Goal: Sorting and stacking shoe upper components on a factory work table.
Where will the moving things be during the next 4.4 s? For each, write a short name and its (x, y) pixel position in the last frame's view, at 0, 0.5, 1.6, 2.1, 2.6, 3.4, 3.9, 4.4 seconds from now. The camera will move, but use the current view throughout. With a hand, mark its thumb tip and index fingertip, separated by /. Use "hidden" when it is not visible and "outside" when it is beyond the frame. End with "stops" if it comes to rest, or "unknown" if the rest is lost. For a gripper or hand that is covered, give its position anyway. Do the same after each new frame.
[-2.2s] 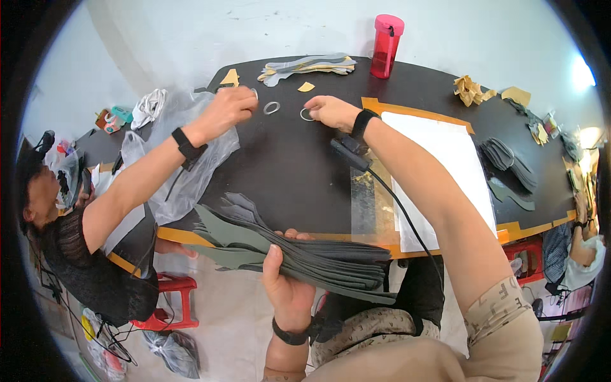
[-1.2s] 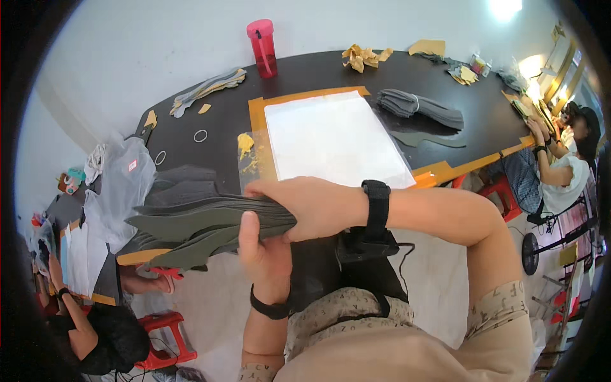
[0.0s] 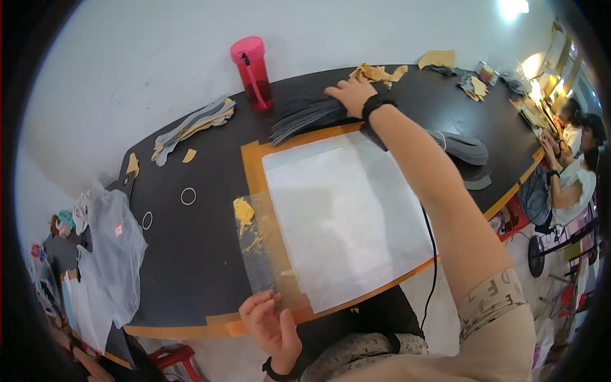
bundle of gray shoe upper pieces: (456, 146) (456, 146) (427, 110) (296, 279) (306, 323) (318, 326) (323, 307) (325, 321)
white rubber band: (443, 140) (443, 140) (451, 115) (317, 267) (293, 322) (326, 344) (335, 361) (306, 318)
left hand: (281, 312)/(272, 302) (276, 307)/(270, 297) (279, 299)/(278, 294) (351, 306)/(334, 247) (296, 324)/(315, 282) (342, 336)/(344, 305) (352, 322)/(333, 293) (343, 351)/(333, 315)
right hand: (349, 106)/(329, 89) (413, 106)/(406, 90) (448, 131)/(441, 107) (337, 285)/(317, 239) (314, 309)/(296, 304) (347, 326)/(344, 322) (330, 319)/(347, 326) (319, 276)/(336, 255)

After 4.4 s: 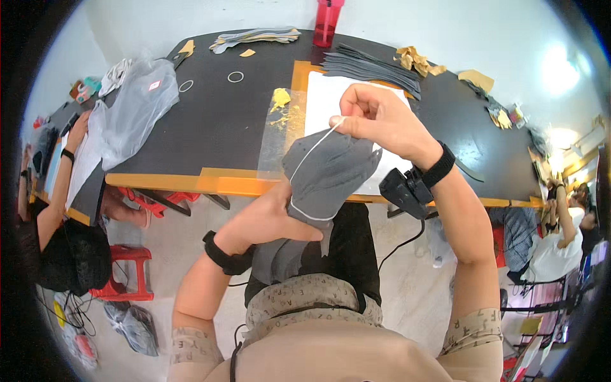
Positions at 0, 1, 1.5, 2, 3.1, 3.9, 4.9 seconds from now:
bundle of gray shoe upper pieces: (313, 196) (263, 204) (235, 217) (254, 215) (286, 252) (199, 230) (314, 173)
single gray-green shoe upper piece: (468, 171) (468, 171) (468, 171) (468, 171) (468, 171) (468, 171) (350, 119)
white rubber band: (307, 160) (275, 221) (267, 197) (275, 183) (258, 129) (236, 84) (236, 84)
left hand: (318, 235)/(322, 193) (276, 265)/(299, 224) (216, 274)/(274, 227) (247, 259)/(284, 215) (271, 300)/(294, 262) (180, 224)/(180, 204) (339, 163)/(332, 149)
right hand: (334, 127)/(351, 122) (324, 146)/(325, 143) (299, 158)/(297, 153) (312, 139)/(315, 130) (239, 121)/(243, 130) (316, 137)/(314, 131) (373, 151)/(367, 119)

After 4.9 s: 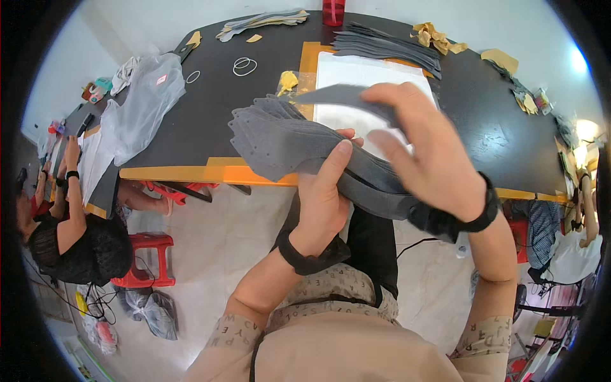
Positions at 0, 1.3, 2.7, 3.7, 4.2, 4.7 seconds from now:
bundle of gray shoe upper pieces: (320, 158) (290, 177) (289, 162) (291, 166) stops
single gray-green shoe upper piece: (351, 96) outside (374, 38) (381, 28) (391, 20) (378, 37)
left hand: (347, 147)/(342, 131) (270, 167)/(280, 152) (269, 163)/(277, 146) (271, 166)/(280, 151) stops
right hand: (384, 134)/(374, 96) (416, 6)/outside (390, 48)/(386, 44) (395, 38)/(394, 34) (397, 36)/(397, 29) (397, 46)/(388, 38)

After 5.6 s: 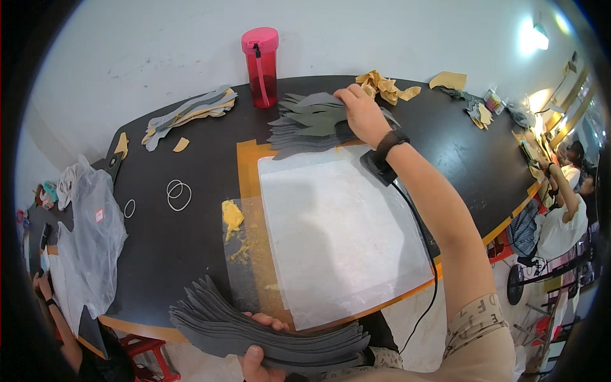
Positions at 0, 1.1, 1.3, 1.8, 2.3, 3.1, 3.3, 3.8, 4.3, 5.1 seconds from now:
bundle of gray shoe upper pieces: (267, 336) (275, 345) (274, 348) (208, 365) (292, 353) (449, 131) (440, 146) (458, 166) stops
single gray-green shoe upper piece: (323, 102) (316, 92) (310, 103) hidden hidden hidden hidden hidden hidden hidden
left hand: (253, 344)/(245, 313) (265, 352)/(257, 321) (265, 355)/(258, 323) (261, 342)/(261, 306) (312, 357)/(294, 314) (269, 321)/(256, 305) (269, 318)/(257, 306) (264, 313)/(250, 300) (257, 305)/(250, 298) (262, 309)/(266, 305)
right hand: (349, 108)/(337, 100) (327, 98)/(324, 90) (319, 114)/(319, 98) (303, 368)/(259, 322) (332, 377)/(303, 316) (438, 163)/(449, 134) (432, 168)/(440, 140) (451, 209)/(458, 178) (455, 200)/(457, 173) (453, 198)/(459, 166)

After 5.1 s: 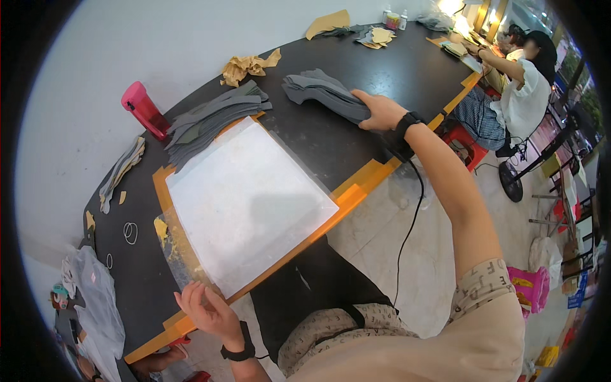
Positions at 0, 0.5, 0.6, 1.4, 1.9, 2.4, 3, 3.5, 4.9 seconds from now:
left hand: (205, 293)/(204, 287) (206, 292)/(204, 286) (207, 292)/(204, 285) (210, 290)/(191, 273) (214, 290)/(195, 275) (216, 286)/(204, 274) (219, 288)/(207, 276) (218, 289)/(208, 278) (244, 287)/(235, 273)
right hand: (361, 124)/(352, 91) (367, 139)/(364, 106) (369, 140)/(369, 111) (371, 150)/(373, 147) (369, 152)/(372, 139) (370, 131)/(364, 111) (370, 121)/(373, 109) (372, 109)/(375, 108) (358, 94)/(358, 101)

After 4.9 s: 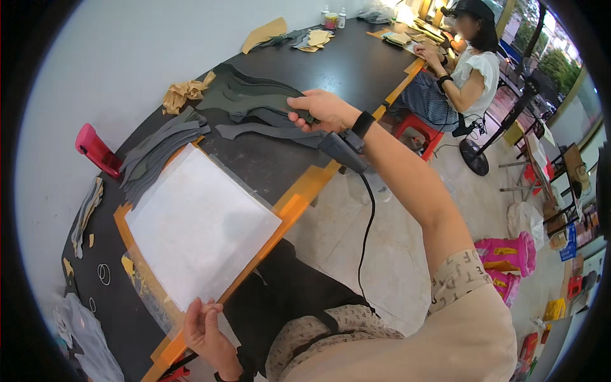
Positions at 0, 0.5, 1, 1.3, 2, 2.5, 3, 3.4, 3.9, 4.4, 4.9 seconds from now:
bundle of gray shoe upper pieces: (267, 107) (276, 113) (274, 118) (273, 117) (280, 116) stops
left hand: (210, 311)/(198, 299) (210, 309)/(206, 297) (206, 305)/(215, 300) (208, 305)/(217, 300) (234, 323)/(242, 318) (274, 339)/(273, 334) (295, 296)/(298, 304) (357, 274)/(351, 274) (416, 213)/(411, 213) (407, 170)/(403, 173) (421, 152)/(417, 156)
right hand: (288, 102)/(290, 109) (302, 116)/(302, 123) (303, 121)/(304, 129) (304, 121)/(304, 122) (351, 107)/(356, 95) (387, 120)/(380, 110) (355, 132)/(348, 137) (413, 115)/(403, 123) (419, 59)/(416, 67) (400, 51)/(407, 48) (394, 57)/(399, 51)

